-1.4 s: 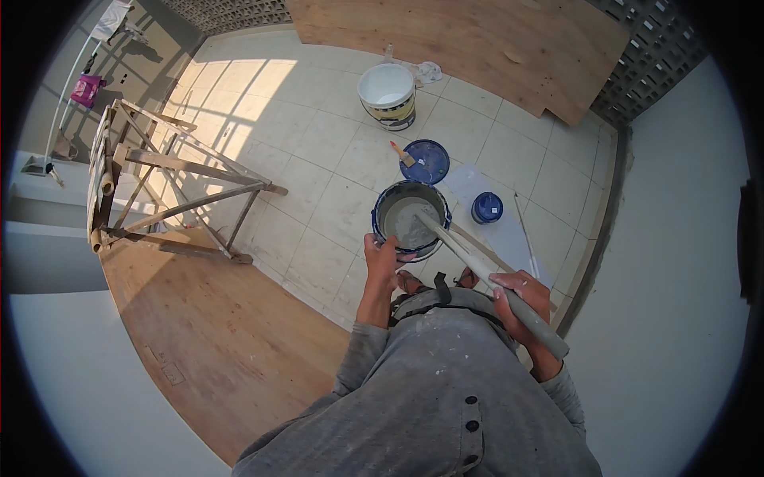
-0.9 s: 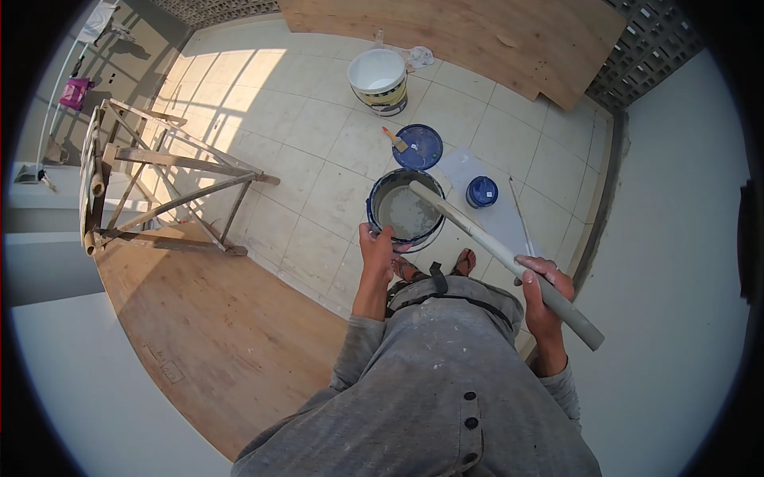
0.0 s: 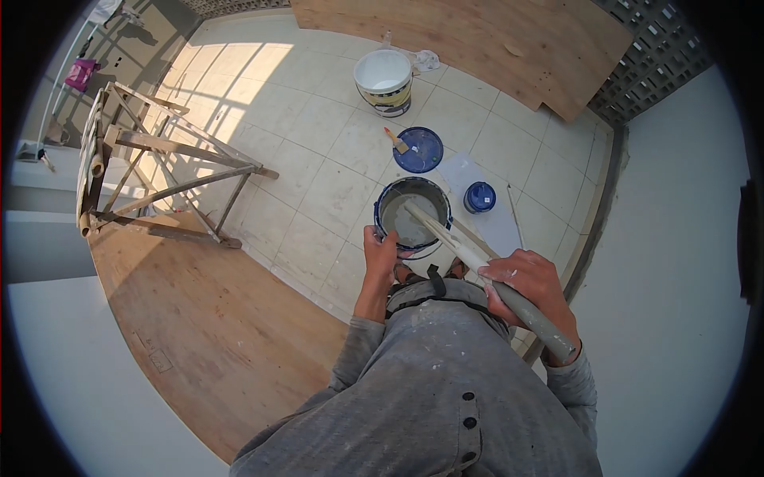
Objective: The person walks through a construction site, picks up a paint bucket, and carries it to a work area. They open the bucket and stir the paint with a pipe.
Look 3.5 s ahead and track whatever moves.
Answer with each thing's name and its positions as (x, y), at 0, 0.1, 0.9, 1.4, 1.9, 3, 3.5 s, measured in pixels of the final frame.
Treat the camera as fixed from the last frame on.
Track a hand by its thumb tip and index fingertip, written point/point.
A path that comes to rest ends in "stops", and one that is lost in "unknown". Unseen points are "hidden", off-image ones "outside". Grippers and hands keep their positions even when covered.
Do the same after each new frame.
dark blue bucket of gray paint: (413, 216) (414, 217) (405, 217) (401, 214) (395, 211) (404, 207) (413, 202)
gray pipe: (489, 273) (492, 280) (476, 267) (473, 274) (457, 254) (478, 261) (495, 264)
left hand: (395, 232)/(386, 229) (396, 232)/(387, 230) (390, 232)/(382, 231) (387, 230)/(378, 230) (380, 227)/(373, 230) (390, 225)/(380, 224) (394, 221)/(384, 217)
right hand: (496, 290)/(491, 274) (499, 291)/(492, 276) (489, 281)/(485, 268) (486, 283)/(480, 273) (484, 275)/(472, 264) (495, 281)/(488, 269) (505, 279)/(502, 267)

